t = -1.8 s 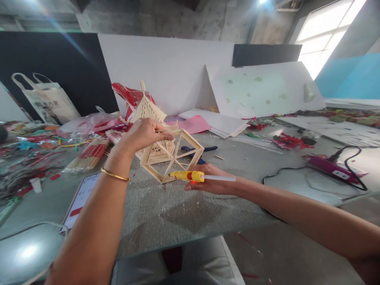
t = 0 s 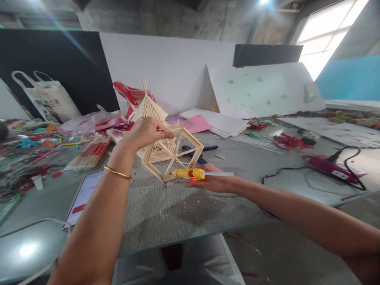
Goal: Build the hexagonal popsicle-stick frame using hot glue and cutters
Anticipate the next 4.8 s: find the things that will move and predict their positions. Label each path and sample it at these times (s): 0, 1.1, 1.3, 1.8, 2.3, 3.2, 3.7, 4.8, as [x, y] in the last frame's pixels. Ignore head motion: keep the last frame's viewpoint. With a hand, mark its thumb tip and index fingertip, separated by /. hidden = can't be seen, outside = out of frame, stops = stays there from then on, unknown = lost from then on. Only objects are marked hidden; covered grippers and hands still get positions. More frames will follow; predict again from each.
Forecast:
yellow hot glue gun: [189, 174] [199, 172] [200, 172] [202, 173] [199, 175] [186, 177] [192, 175] [239, 150]
left hand: [173, 135]/[153, 136] [173, 136]/[153, 136] [173, 136]/[152, 135] [173, 137]/[151, 134] [173, 136]/[152, 136] [174, 136]/[153, 138] [174, 137]/[153, 138] [172, 136]/[165, 139]
right hand: [186, 185]/[198, 185] [196, 182]/[208, 182] [198, 182]/[209, 182] [199, 181]/[212, 182] [197, 182]/[208, 184] [186, 187]/[199, 186] [190, 184]/[203, 184] [219, 132]/[215, 133]

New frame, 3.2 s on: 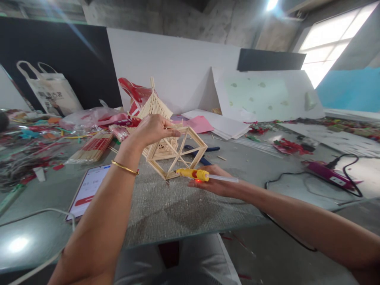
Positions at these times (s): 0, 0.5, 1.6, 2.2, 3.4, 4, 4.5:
yellow hot glue gun: [194, 175] [198, 174] [237, 152] stops
left hand: [182, 135]/[161, 136] [182, 135]/[161, 135] [179, 134]/[171, 137] [175, 134]/[167, 137] [179, 136]/[171, 135] stops
right hand: [190, 185]/[203, 185] [194, 182]/[206, 183] [224, 134]/[220, 134] [186, 131]/[181, 135] [187, 173]/[186, 176] stops

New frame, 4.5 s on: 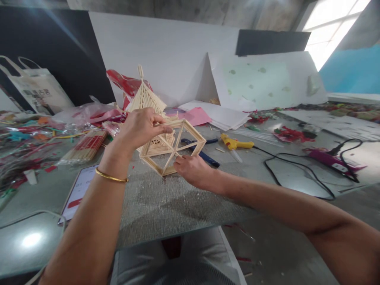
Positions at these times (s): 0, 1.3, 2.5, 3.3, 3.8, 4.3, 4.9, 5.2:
right hand: [182, 167]/[181, 171] [181, 169]/[179, 171] [192, 156]/[185, 153] [186, 172]/[177, 168] [184, 170]/[175, 165] [186, 171]/[176, 163] [206, 137]/[202, 133] [200, 137]/[197, 143]

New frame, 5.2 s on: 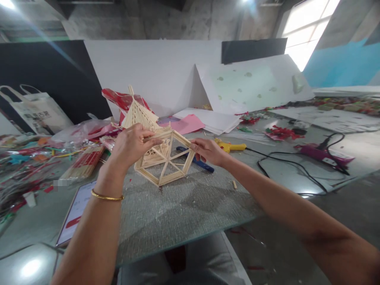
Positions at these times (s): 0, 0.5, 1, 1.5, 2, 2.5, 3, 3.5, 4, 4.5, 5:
hexagonal wooden stick frame: [167, 160] [167, 157] [165, 187] [167, 191] [166, 192] [166, 192] [164, 189] stops
left hand: [161, 139]/[156, 137] [138, 146]/[138, 149] [138, 199]/[138, 191] [167, 232]/[167, 216] [167, 231]/[168, 216] [165, 228]/[166, 213] [162, 224]/[162, 211] [161, 223]/[163, 211] [161, 223]/[163, 210] [152, 229]/[151, 210] [151, 232]/[150, 216]
right hand: [190, 146]/[189, 151] [188, 146]/[193, 152] [180, 169]/[188, 173] [181, 177]/[188, 177] [181, 176]/[186, 177] [183, 169]/[184, 172] [178, 193]/[180, 194] [176, 216]/[180, 210] [174, 219]/[181, 212] [183, 202]/[181, 197] [184, 218]/[179, 210]

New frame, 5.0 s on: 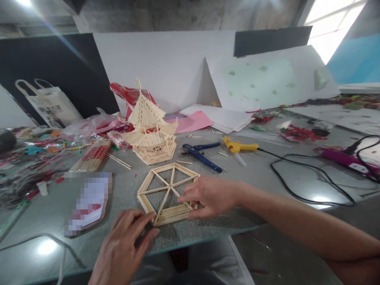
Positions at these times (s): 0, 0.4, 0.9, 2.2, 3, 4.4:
left hand: [155, 231]/[155, 214] [156, 228]/[157, 212] [165, 222]/[167, 207] [165, 226]/[166, 207] [158, 228]/[160, 213] [154, 232]/[153, 212]

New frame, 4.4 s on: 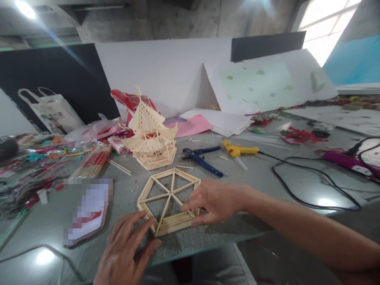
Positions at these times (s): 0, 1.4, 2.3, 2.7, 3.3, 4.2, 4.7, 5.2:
blue cutters: [200, 158] [200, 158] [200, 158] [200, 158] [202, 158] [201, 156] [201, 149] [204, 142]
short wooden stick: [185, 167] [176, 202] [178, 197] [182, 162] [185, 200] [181, 206] stops
left hand: [155, 241]/[153, 220] [152, 229]/[152, 213] [173, 200]/[176, 203] [178, 166]/[178, 168] [180, 203]/[181, 206] [174, 206]/[177, 212] stops
right hand: [194, 225]/[187, 215] [185, 199]/[187, 199] [184, 199]/[184, 200] unknown

